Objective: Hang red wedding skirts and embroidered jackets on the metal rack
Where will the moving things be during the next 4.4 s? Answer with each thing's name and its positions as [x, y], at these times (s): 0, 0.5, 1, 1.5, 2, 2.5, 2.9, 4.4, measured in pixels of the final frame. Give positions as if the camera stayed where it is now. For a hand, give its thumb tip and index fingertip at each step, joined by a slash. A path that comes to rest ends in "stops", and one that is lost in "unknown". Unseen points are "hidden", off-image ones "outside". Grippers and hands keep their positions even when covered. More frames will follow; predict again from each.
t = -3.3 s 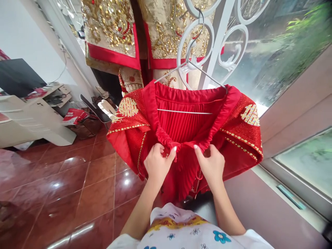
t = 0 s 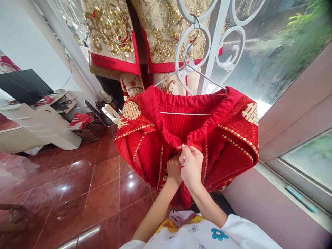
left hand: [181, 157]/[184, 159] [181, 163]/[181, 172] [185, 161]/[189, 160] [182, 163]/[187, 161] [191, 173]/[193, 178] [185, 150]/[184, 150] [182, 155]/[182, 154] [171, 159]/[180, 152]
right hand: [182, 143]/[185, 153] [187, 154]/[193, 167] [194, 156]/[190, 159] [189, 155]/[186, 155] [188, 156]/[185, 155] [193, 159]/[198, 154] [193, 153]/[190, 152] [185, 161]/[182, 163]

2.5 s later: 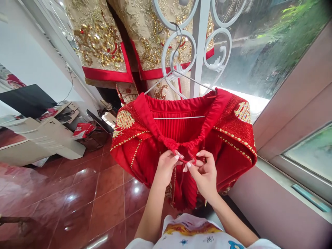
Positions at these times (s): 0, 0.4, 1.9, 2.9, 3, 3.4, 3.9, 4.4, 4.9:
left hand: [181, 154]/[180, 155] [178, 159]/[179, 158] [167, 164]/[175, 157] [143, 157]/[144, 158] [134, 156]/[134, 157] [107, 150]/[108, 151] [181, 146]/[175, 141] [172, 136]/[169, 147] [134, 109]/[138, 116]
right hand: [188, 164]/[193, 158] [188, 158]/[185, 156] [181, 166]/[178, 168] [196, 154]/[196, 141] [199, 153]/[199, 139] [212, 141]/[213, 132] [190, 141]/[192, 141] [193, 139]/[195, 147] [237, 106]/[237, 114]

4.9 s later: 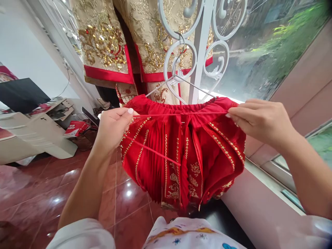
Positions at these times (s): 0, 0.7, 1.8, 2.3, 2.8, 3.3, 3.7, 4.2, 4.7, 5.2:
red embroidered wedding skirt: [183, 149] [179, 150] [180, 157] [180, 156] stops
left hand: [134, 111]/[138, 118] [169, 127]/[174, 126] [165, 112]/[155, 114] [159, 112]/[159, 113] [184, 114]/[182, 113] [180, 120]/[180, 121] [176, 120]/[177, 119] [175, 116]/[175, 115] [165, 119]/[168, 115] [166, 119]/[171, 112]
right hand: [232, 113]/[232, 120] [197, 127]/[188, 125] [206, 116]/[210, 121] [200, 127]/[204, 133] [185, 113]/[180, 116] [186, 117]/[183, 122] [190, 119]/[187, 120] [190, 117]/[191, 120] [199, 115]/[196, 116] [202, 116]/[197, 111]

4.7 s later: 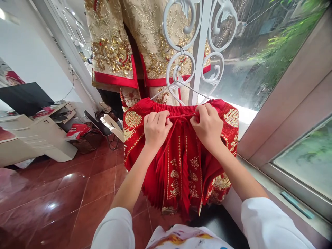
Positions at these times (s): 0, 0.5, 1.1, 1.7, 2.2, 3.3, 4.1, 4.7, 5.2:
left hand: [167, 120]/[170, 116] [167, 120]/[172, 113] [164, 120]/[166, 116] [166, 122]/[169, 118] [170, 124]/[173, 118] [174, 121]/[173, 119] [173, 121]/[177, 114] [171, 123]/[175, 121] [178, 116]/[178, 114]
right hand: [198, 117]/[195, 117] [201, 117]/[196, 113] [205, 116]/[198, 115] [213, 116]/[207, 113] [207, 129]/[206, 118] [201, 139]/[201, 130] [198, 119]/[196, 123] [204, 116]/[212, 126] [210, 102]/[199, 113]

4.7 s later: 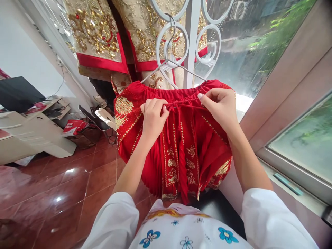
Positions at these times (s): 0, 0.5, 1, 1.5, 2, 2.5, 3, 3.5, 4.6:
red embroidered wedding skirt: [177, 140] [176, 140] [176, 138] [175, 137] [175, 134] [169, 135] [173, 134] [167, 131] [167, 134]
left hand: [163, 108]/[168, 106] [170, 99]/[171, 98] [168, 106]/[167, 108] [163, 110]/[161, 114] [134, 135]/[115, 127] [142, 142]/[146, 145] [151, 135]/[153, 135] unknown
right hand: [197, 96]/[205, 107] [202, 79]/[192, 95] [203, 82]/[194, 87] [203, 75]/[200, 88] [210, 134]/[231, 118] [203, 132]/[198, 127] [198, 130]/[195, 125] [161, 100]/[161, 96] [226, 77]/[220, 73]

